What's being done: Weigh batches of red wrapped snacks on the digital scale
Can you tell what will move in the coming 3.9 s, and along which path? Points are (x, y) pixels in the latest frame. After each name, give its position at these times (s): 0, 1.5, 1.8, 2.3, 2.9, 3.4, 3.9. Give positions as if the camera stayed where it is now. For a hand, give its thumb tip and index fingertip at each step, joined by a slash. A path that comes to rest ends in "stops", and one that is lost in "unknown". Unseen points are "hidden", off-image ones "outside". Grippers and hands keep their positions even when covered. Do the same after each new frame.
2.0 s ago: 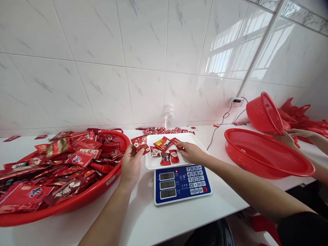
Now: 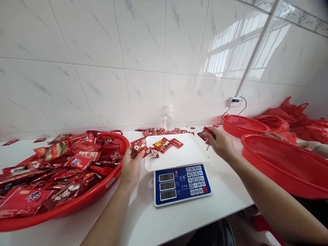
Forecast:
bunch of red and yellow snack packets: (163, 146) (161, 145) (159, 150) (163, 151) (164, 146) (217, 128) hidden
right hand: (200, 134)/(199, 132) (149, 153)/(155, 141) (156, 157)/(155, 147) (160, 160)/(159, 145) (165, 153)/(158, 144) (213, 133)/(215, 123) (233, 136)/(234, 133)

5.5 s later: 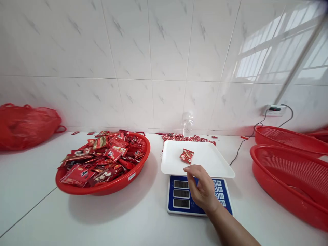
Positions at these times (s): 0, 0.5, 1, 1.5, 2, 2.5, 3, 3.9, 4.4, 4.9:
red patterned snack packet: hidden hidden hidden hidden hidden hidden hidden (139, 142) (141, 139) (174, 148)
right hand: (190, 176)/(186, 171) (191, 179)/(188, 173) (191, 181)/(187, 175) (191, 181)/(187, 176) (190, 183)/(185, 179) (189, 184)/(184, 179) (189, 184)/(184, 181) (189, 183)/(183, 180) (189, 184)/(183, 181) (197, 172)/(193, 169)

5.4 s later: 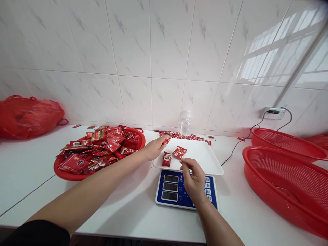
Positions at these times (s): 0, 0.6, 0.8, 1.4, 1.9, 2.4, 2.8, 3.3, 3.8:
left hand: (166, 144)/(171, 138) (181, 157)/(178, 146) (181, 159)/(180, 150) (179, 163)/(180, 153) (179, 163)/(182, 152) (171, 151)/(173, 143) (137, 150)/(134, 150) (134, 159)/(133, 156) unknown
right hand: (185, 165)/(181, 162) (183, 166)/(179, 163) (184, 166)/(179, 162) (183, 167)/(179, 164) (183, 166)/(179, 164) (183, 167)/(179, 164) (181, 170)/(177, 167) (181, 170)/(176, 167) (179, 171)/(174, 168)

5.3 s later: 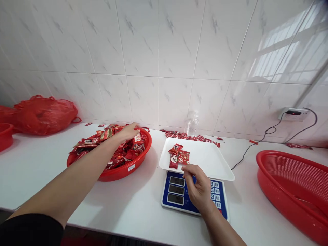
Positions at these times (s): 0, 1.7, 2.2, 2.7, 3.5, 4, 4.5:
red snack packet with cream label: (137, 137) (169, 157) stops
red snack packet with dark and white print: hidden hidden hidden hidden (142, 135) (137, 129) (176, 148)
left hand: (140, 133)/(141, 131) (144, 149)/(141, 154) unknown

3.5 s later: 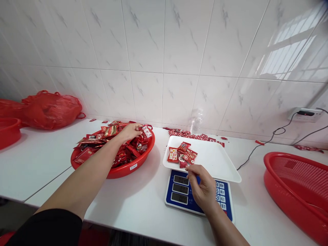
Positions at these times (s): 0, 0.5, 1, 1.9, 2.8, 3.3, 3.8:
red snack packet with dark and white print: (146, 132) (141, 126) (184, 147) (191, 151) (185, 154) stops
left hand: (143, 133)/(143, 130) (142, 124)/(142, 122) (179, 141)/(179, 139) (185, 147)/(186, 147) (186, 143)/(187, 138) (144, 155)/(145, 154) (152, 141)/(146, 143)
right hand: (191, 173)/(187, 170) (192, 173)/(187, 170) (193, 172)/(187, 170) (200, 170)/(195, 166) (202, 169)/(198, 165) (197, 171)/(193, 168) (203, 170)/(200, 167)

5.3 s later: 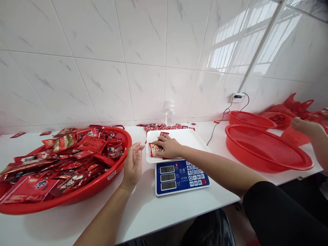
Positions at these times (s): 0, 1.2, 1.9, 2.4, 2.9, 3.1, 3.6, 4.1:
red patterned snack packet: (165, 135) (165, 135) (165, 135) (171, 137) hidden hidden hidden hidden
red snack packet with cream label: (155, 150) (155, 150) (155, 150) (157, 145) (159, 149) (166, 141) hidden hidden
red snack packet with dark and white print: (169, 146) (169, 146) (169, 146) (163, 156) hidden hidden hidden hidden
right hand: (152, 156)/(152, 143) (184, 125)/(183, 125) (220, 129)/(221, 126) (157, 158)/(153, 141) (156, 151)/(155, 146) (165, 144)/(163, 138) (235, 126)/(235, 124) (218, 131)/(217, 125)

